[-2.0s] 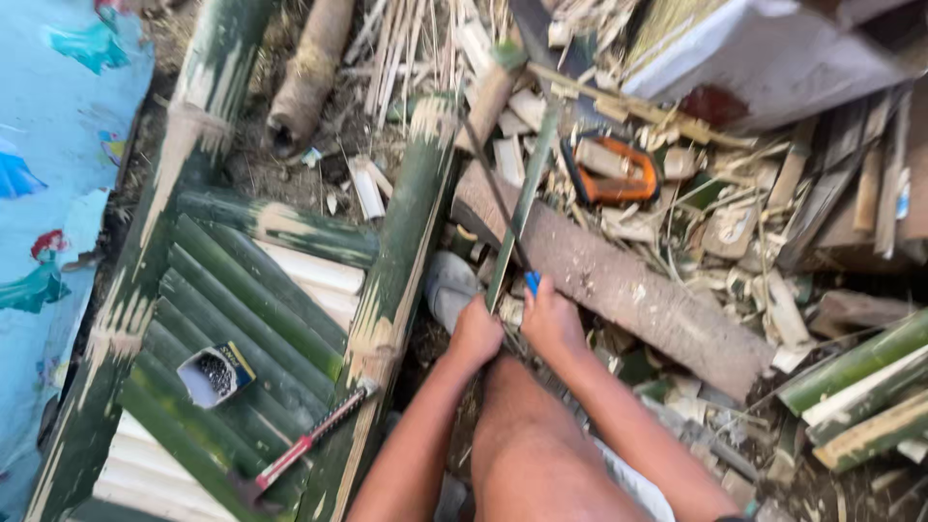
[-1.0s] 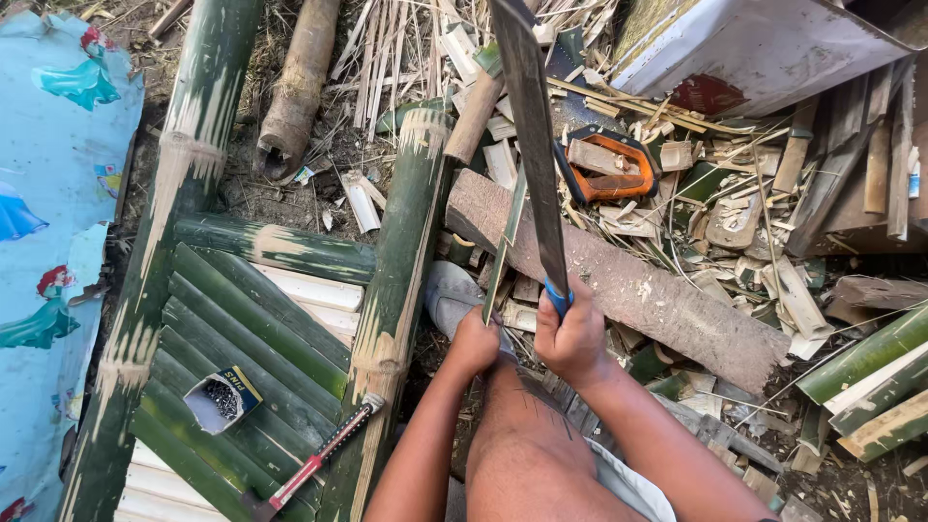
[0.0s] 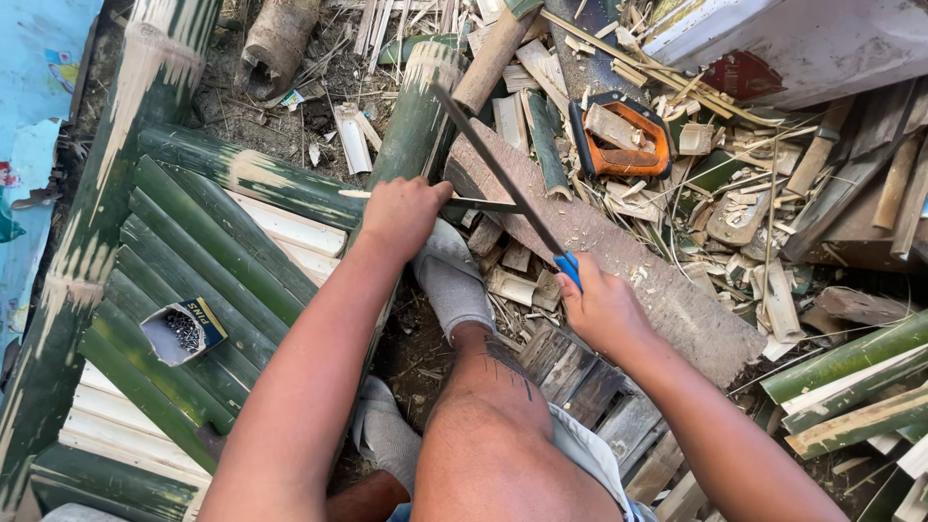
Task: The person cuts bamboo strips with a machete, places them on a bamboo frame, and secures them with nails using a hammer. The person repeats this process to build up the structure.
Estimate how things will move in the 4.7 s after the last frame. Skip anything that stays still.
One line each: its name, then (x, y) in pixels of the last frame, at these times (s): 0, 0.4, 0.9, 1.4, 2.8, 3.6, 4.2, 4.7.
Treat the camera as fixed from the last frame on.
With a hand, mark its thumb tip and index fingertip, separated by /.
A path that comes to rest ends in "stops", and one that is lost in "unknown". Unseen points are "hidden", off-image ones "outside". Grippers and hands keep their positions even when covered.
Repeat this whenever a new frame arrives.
machete with blue handle: (519, 200) (583, 145) (561, 133) (625, 106) (554, 123) (523, 206) (517, 183) (537, 168)
long green bamboo strip: (432, 200) (434, 203) (440, 205) (440, 205) (437, 208) (449, 228) (351, 281) (326, 257)
left hand: (425, 205)/(436, 200) (426, 201)/(439, 198) (426, 203)/(439, 196) (425, 209)/(440, 197) (423, 219)/(437, 203) (431, 236)/(448, 214) (357, 313)/(348, 272) (299, 271)/(316, 227)
right hand: (562, 278)/(571, 266) (575, 285)/(583, 272) (568, 272)/(579, 254) (578, 268)/(590, 259) (574, 268)/(583, 251) (554, 277)/(572, 267) (538, 237)/(556, 204) (357, 262)/(363, 252)

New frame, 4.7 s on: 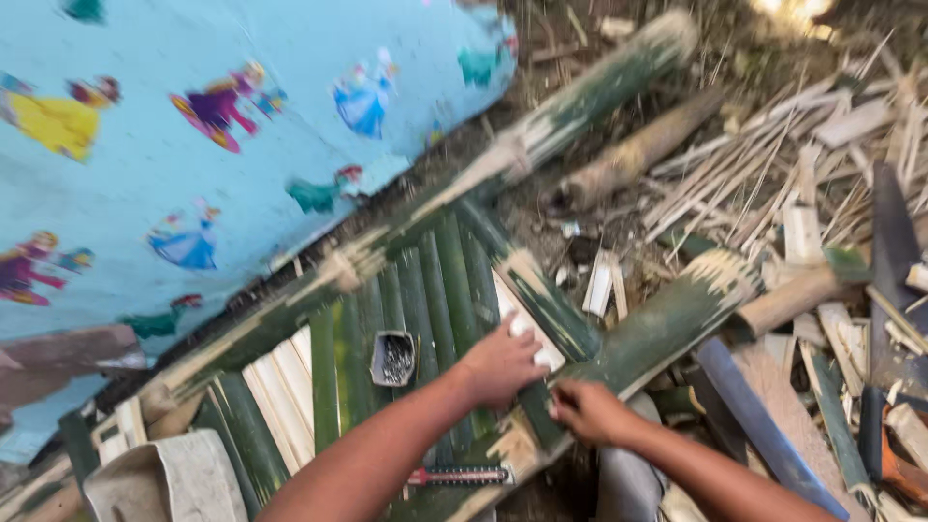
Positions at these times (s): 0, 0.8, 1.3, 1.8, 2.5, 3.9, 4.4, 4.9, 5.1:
long green bamboo strip: (532, 391) (516, 333) (513, 331) (519, 338) (519, 345) (513, 350) stops
claw hammer with red handle: (432, 476) (432, 476) (432, 476) (432, 476) (432, 476) (531, 455) (531, 413) (587, 366) (603, 350)
left hand: (510, 393)/(542, 365) (523, 353)/(500, 307) (537, 340)/(517, 293) (515, 338)/(498, 300) (520, 330)/(502, 290) (395, 391)/(393, 382) (464, 405)/(469, 402) (584, 436)/(595, 438) (601, 434)/(607, 428)
right hand: (552, 410)/(559, 403) (535, 360)/(543, 358) (534, 373)/(545, 355) (534, 403)/(544, 349) (536, 383)/(550, 368) (603, 494)/(598, 469) (575, 467)/(583, 455) (603, 446)/(610, 434) (612, 432)/(621, 422)

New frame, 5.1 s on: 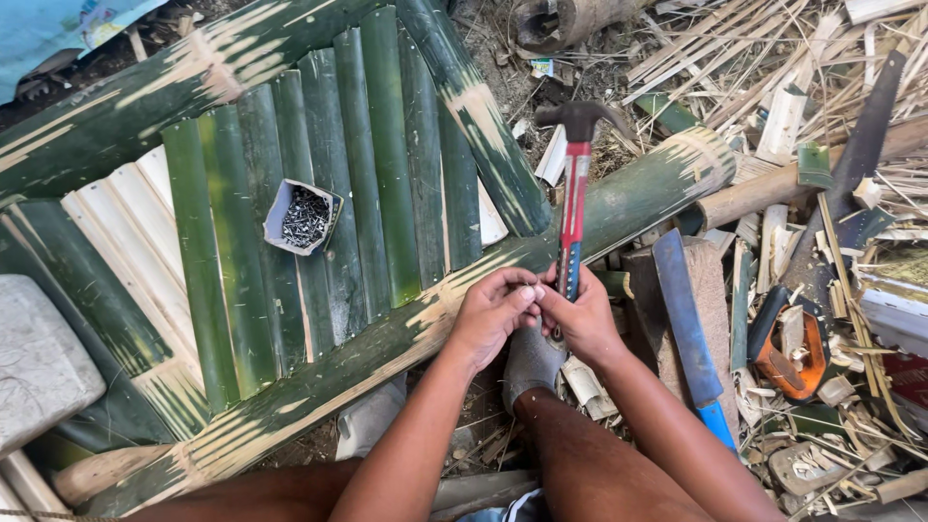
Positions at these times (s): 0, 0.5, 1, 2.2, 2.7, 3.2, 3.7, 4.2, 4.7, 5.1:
claw hammer with red handle: (574, 206) (528, 202) (487, 183) (437, 157) (465, 170) (456, 166) (524, 279) (526, 291) (517, 291) (527, 276)
left hand: (527, 289)/(534, 284) (445, 150)/(440, 141) (434, 128)/(428, 121) (441, 141)/(425, 132) (463, 174)/(455, 157) (466, 205)/(467, 192) (308, 198)/(301, 191) (325, 201)/(315, 198) (421, 262)/(420, 244) (448, 248)/(446, 238)
right hand: (538, 289)/(548, 281) (543, 272)/(552, 272) (535, 237)/(547, 233) (509, 202)/(538, 210) (513, 211)/(528, 208) (513, 211)/(540, 220) (556, 321)/(568, 324) (555, 328)/(569, 320) (553, 331)/(576, 330) (568, 330)/(585, 340)

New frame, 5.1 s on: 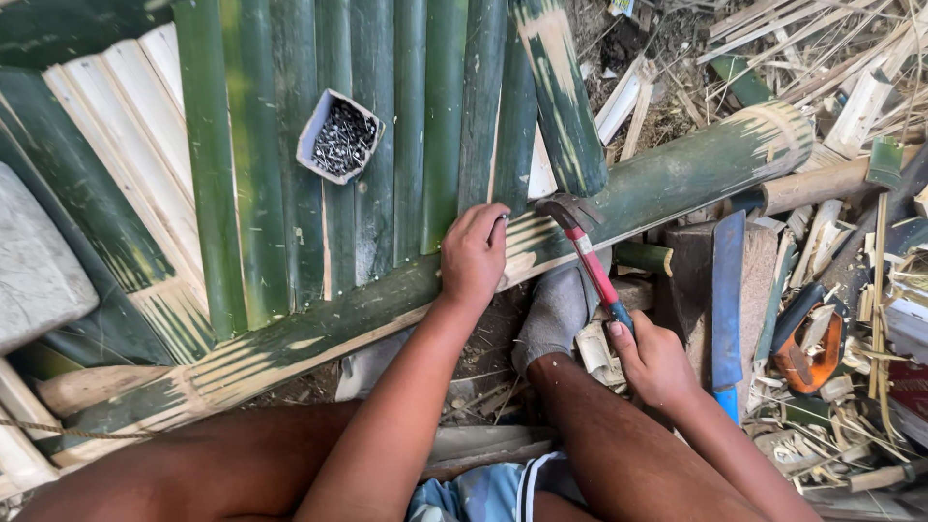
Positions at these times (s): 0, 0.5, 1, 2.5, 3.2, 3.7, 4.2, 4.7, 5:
claw hammer with red handle: (594, 270) (593, 272) (577, 267) (622, 242) (610, 246) (572, 273) (589, 258) (455, 211) (455, 211)
left hand: (503, 221)/(503, 210) (505, 222)/(498, 203) (508, 224)/(493, 199) (471, 207)/(508, 183) (470, 205)/(509, 185) (474, 201)/(511, 180) (479, 200)/(526, 166) (617, 135)/(639, 115) (636, 127)/(627, 129)
right hand: (616, 327)/(628, 337) (618, 334)/(623, 328) (613, 327)/(627, 333) (638, 324)/(636, 337) (631, 325)/(634, 333) (615, 332)/(636, 332) (630, 325)/(648, 326) (592, 257)/(592, 232) (672, 221)/(676, 198)

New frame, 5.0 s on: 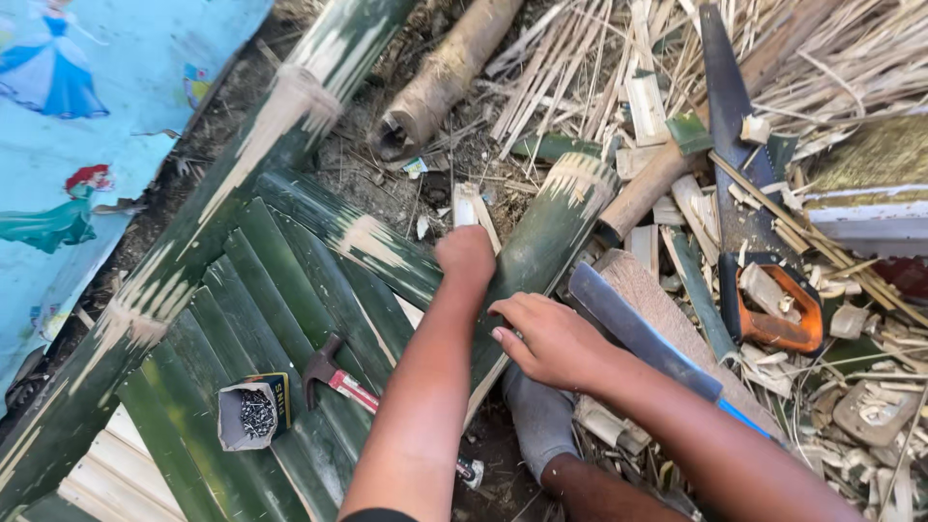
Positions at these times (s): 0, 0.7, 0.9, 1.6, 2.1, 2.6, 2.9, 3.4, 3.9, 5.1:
machete with blue handle: (664, 352) (664, 352) (664, 352) (664, 352) (664, 352) (668, 365) (662, 377) (663, 377) (656, 360) (670, 386)
short bamboo piece: (465, 210) (463, 194) (477, 204) (456, 342) (428, 321) (565, 369) (638, 387) (640, 398) stops
left hand: (478, 240)/(476, 242) (464, 219)/(454, 215) (456, 225)/(459, 211) (475, 360)/(480, 353) (429, 342)/(436, 335) (581, 408)/(560, 381) (634, 422)/(614, 414) (623, 434)/(618, 425) (635, 439)/(629, 430) (628, 446)/(616, 427)
right hand: (501, 338)/(498, 314) (527, 319)/(522, 300) (560, 291)/(559, 258) (487, 370)/(478, 346) (633, 399)/(637, 372) (705, 435)/(717, 428) (672, 481)/(685, 466) (681, 476)/(694, 452) (672, 473)/(681, 463) (659, 465)/(672, 456)

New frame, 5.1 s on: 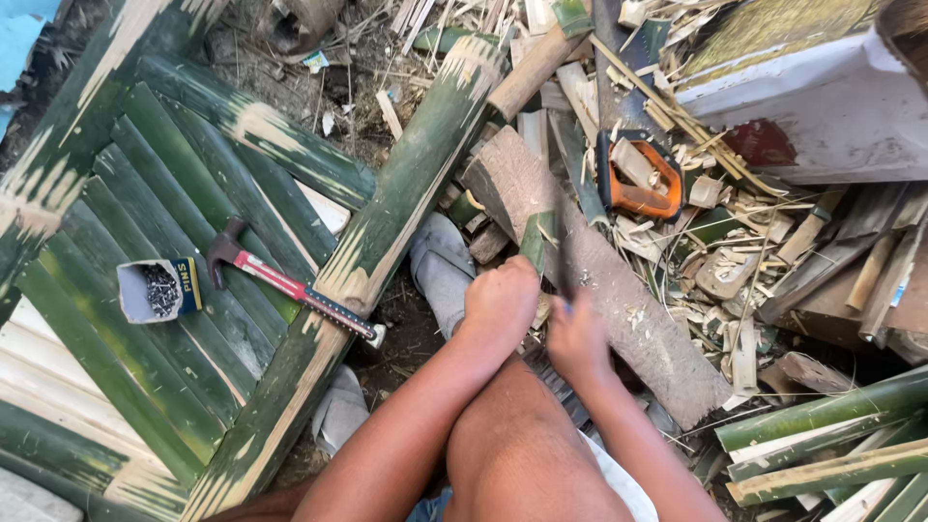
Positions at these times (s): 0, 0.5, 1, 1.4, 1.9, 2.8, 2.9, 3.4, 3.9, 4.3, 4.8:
machete with blue handle: (563, 239) (538, 224) (549, 215) (460, 201) (313, 143) (407, 139) (418, 131) (437, 167) (410, 167) (402, 153) (442, 59)
short bamboo piece: (535, 246) (529, 256) (468, 233) (318, 237) (311, 219) (310, 223) (308, 220) (309, 232) (312, 230) (311, 225) (319, 225)
left hand: (519, 289)/(509, 275) (515, 286)/(503, 271) (464, 282)/(443, 254) (361, 266)/(322, 270) (354, 246)/(309, 243) (343, 254)/(317, 255) (326, 250)/(310, 246) (302, 223)/(308, 202) (297, 206)/(316, 197) (296, 213)/(311, 197) (306, 219)/(311, 199)
right hand: (546, 304)/(561, 298) (550, 296)/(568, 288) (558, 289)/(572, 290) (504, 279)/(512, 275) (407, 205)/(409, 191) (471, 108)/(459, 102) (482, 107)/(478, 102) (494, 127)/(477, 122) (456, 114)/(437, 112) (444, 96)/(436, 91) (531, 125)/(528, 93)

